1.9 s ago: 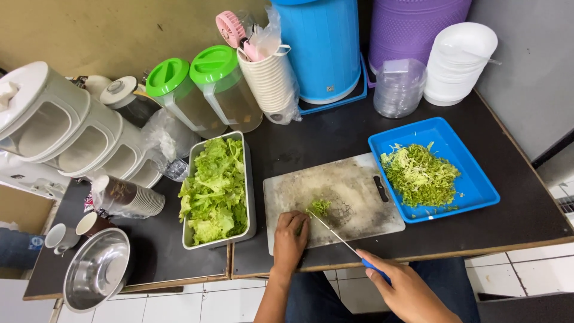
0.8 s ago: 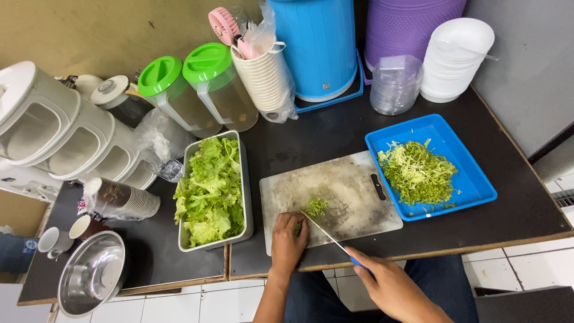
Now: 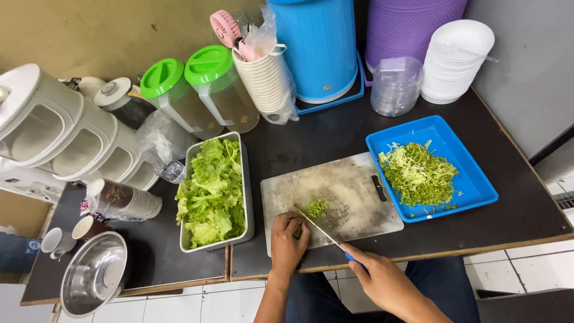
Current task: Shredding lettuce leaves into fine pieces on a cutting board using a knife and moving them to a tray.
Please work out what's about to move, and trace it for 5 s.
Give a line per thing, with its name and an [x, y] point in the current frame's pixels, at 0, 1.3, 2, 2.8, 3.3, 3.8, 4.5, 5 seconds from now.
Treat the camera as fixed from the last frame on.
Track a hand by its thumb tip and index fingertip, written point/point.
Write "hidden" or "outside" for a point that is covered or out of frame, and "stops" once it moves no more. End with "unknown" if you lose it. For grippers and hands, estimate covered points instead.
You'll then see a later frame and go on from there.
blue-handled kitchen knife: [335, 242] [330, 243] [328, 241] [344, 250] [337, 245] [330, 238] stops
right hand: [352, 264]/[340, 244] [350, 267]/[340, 247] [346, 263]/[336, 244] [363, 276]/[353, 252] [357, 270]/[348, 249] [349, 263]/[339, 242] [350, 265]/[340, 244] [351, 269]/[342, 248]

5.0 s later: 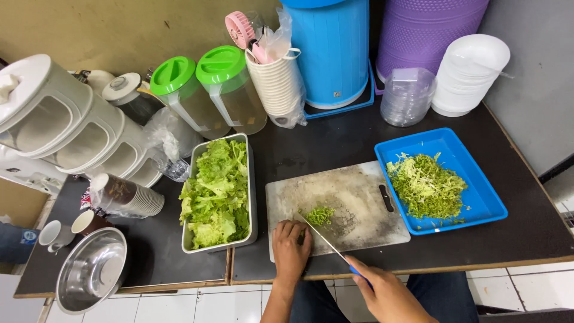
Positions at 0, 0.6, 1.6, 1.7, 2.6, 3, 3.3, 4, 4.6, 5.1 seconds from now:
blue-handled kitchen knife: [336, 251] [340, 256] [344, 258] [349, 263] [347, 263] [334, 255] [346, 257] [340, 253] [339, 252] [345, 260]
right hand: [356, 280]/[347, 257] [359, 283]/[348, 259] [364, 287]/[354, 263] [370, 292]/[359, 266] [366, 290]/[356, 264] [354, 282]/[344, 258] [366, 285]/[356, 260] [357, 281]/[347, 256] [357, 281]/[347, 256] [361, 285]/[352, 261]

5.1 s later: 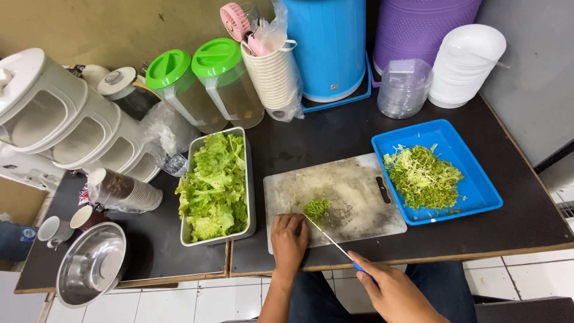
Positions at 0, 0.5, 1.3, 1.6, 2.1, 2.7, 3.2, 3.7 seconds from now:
blue-handled kitchen knife: [342, 250] [347, 253] [332, 243] [343, 251] [339, 250] [340, 252] [334, 249] [349, 241]
right hand: [358, 274]/[348, 251] [364, 277]/[353, 254] [353, 272]/[343, 249] [362, 277]/[353, 255] [356, 275]/[347, 252] [356, 275]/[348, 253] [352, 273]/[343, 250] [370, 264]/[361, 245]

